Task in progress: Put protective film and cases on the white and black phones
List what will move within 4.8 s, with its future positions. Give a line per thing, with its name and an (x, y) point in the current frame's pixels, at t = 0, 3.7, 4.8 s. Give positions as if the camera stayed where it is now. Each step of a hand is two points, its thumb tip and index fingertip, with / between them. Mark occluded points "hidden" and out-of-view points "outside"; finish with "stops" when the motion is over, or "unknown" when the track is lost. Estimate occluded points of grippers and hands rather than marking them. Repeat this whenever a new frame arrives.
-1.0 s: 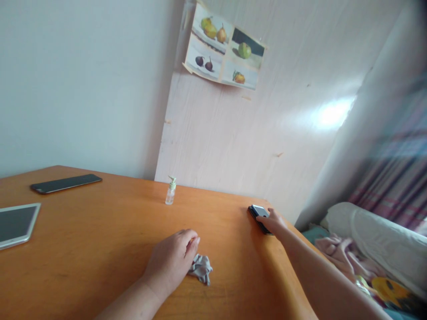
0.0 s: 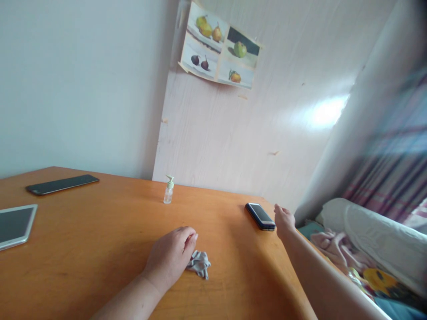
black smartphone: (63, 184) (119, 206) (193, 254)
left hand: (194, 237)/(193, 244) (110, 211)/(97, 210) (181, 215)/(187, 224)

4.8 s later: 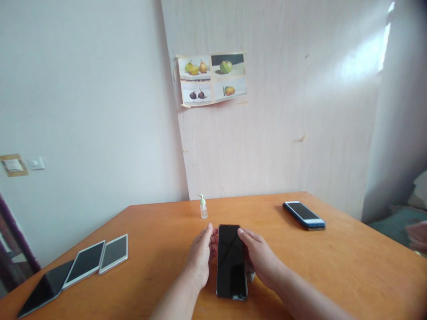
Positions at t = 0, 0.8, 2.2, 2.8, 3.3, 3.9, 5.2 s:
black smartphone: (231, 260) (229, 264) (231, 267) (231, 267) (232, 256) (239, 249) (224, 230)
translucent phone case: hidden hidden hidden hidden (215, 259) (198, 244) (191, 243)
left hand: (213, 227)/(222, 234) (218, 228)/(220, 237) (217, 228)/(221, 233) (217, 228)/(222, 234) (209, 227)/(211, 232) (183, 225)/(183, 230) (225, 236)/(223, 238)
right hand: (239, 230)/(233, 238) (239, 227)/(234, 239) (237, 229)/(244, 234) (236, 230)/(239, 238) (244, 225)/(249, 234) (250, 227)/(250, 227) (242, 233)/(240, 234)

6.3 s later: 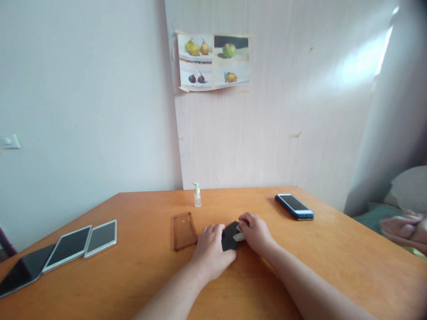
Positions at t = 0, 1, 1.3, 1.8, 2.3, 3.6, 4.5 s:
black smartphone: (229, 236) (223, 243) (223, 244) (222, 247) (222, 247) (227, 239) (227, 244)
left hand: (229, 252)/(227, 233) (226, 264)/(218, 243) (227, 268)/(217, 239) (225, 269)/(217, 229) (226, 271)/(216, 228) (215, 260)/(215, 242) (218, 267)/(219, 242)
right hand: (242, 222)/(240, 223) (228, 245)/(222, 234) (230, 240)/(227, 229) (228, 237)/(225, 229) (230, 234)/(228, 226) (223, 267)/(215, 249) (242, 253)/(240, 235)

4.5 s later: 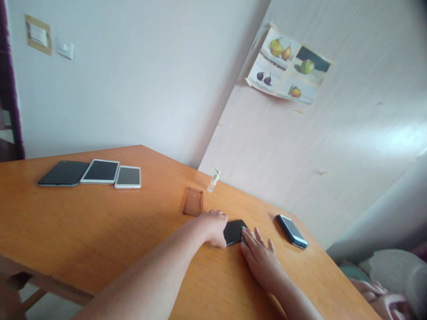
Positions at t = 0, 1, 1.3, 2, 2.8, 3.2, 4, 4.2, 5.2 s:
left hand: (222, 246)/(226, 228) (220, 232)/(224, 227) (219, 231)/(224, 226) (217, 221)/(219, 214) (228, 247)/(225, 225) (227, 246)/(227, 223) (228, 244)/(228, 222) (228, 247)/(227, 222) (229, 249)/(228, 224)
right hand: (242, 244)/(242, 231) (227, 259)/(221, 239) (242, 239)/(243, 228) (220, 237)/(212, 224) (239, 230)/(236, 221) (232, 232)/(226, 222) (231, 235)/(225, 224) (235, 232)/(230, 222) (246, 228)/(241, 228)

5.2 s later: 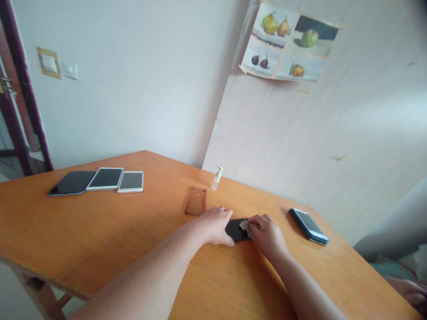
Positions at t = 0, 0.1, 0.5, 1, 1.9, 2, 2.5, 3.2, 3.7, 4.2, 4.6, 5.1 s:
black smartphone: (237, 230) (237, 231) (236, 230) (234, 230) (244, 225) (243, 225) (237, 227) (239, 229) (239, 228) (238, 227) stops
small grey cleaning cloth: (246, 227) (241, 225) (241, 224) hidden hidden hidden (238, 225) (253, 228) (244, 232) (252, 226) (252, 222) (254, 217)
left hand: (234, 248)/(232, 221) (234, 247)/(232, 222) (234, 246)/(233, 220) (232, 247)/(230, 215) (230, 244)/(230, 209) (230, 243)/(231, 210) (231, 243)/(232, 211) (227, 240)/(233, 216) (225, 235)/(229, 222) (228, 233)/(229, 220) (231, 235)/(225, 220) (230, 235)/(223, 224)
right hand: (253, 225)/(248, 226) (250, 226)/(242, 226) (243, 224)/(240, 229) (240, 227)/(236, 221) (233, 237)/(226, 227) (236, 234)/(229, 227) (241, 236)/(233, 228) (253, 232)/(247, 234) (248, 240)/(241, 244) (253, 233)/(248, 236) (252, 226)/(246, 227) (251, 223)/(245, 226)

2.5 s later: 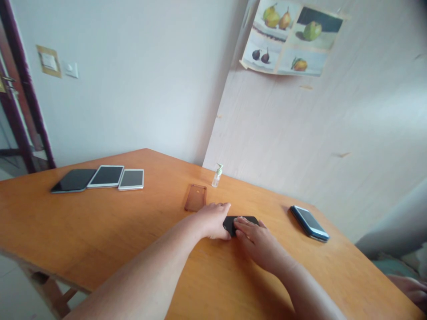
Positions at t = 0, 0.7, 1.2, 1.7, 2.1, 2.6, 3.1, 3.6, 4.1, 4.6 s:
black smartphone: (237, 224) (239, 226) (239, 225) (238, 225) (237, 224) (236, 223) (241, 224) (249, 218) stops
small grey cleaning cloth: (238, 222) (253, 226) (244, 229) (252, 223) (252, 220) (254, 215) (256, 210) (269, 208) hidden hidden
left hand: (231, 240)/(232, 209) (227, 237)/(233, 213) (225, 232)/(229, 220) (228, 230)/(229, 217) (231, 232)/(225, 217) (230, 232)/(223, 222) (231, 232)/(228, 219) (234, 224)/(235, 213) (238, 219)/(233, 220) (239, 220)/(231, 222)
right hand: (241, 233)/(233, 225) (253, 229)/(248, 231) (248, 237)/(241, 241) (253, 230)/(248, 233) (252, 224)/(246, 224) (251, 220)/(245, 223) (258, 212)/(254, 209) (269, 209)/(265, 208) (261, 212)/(256, 209) (264, 209)/(259, 211)

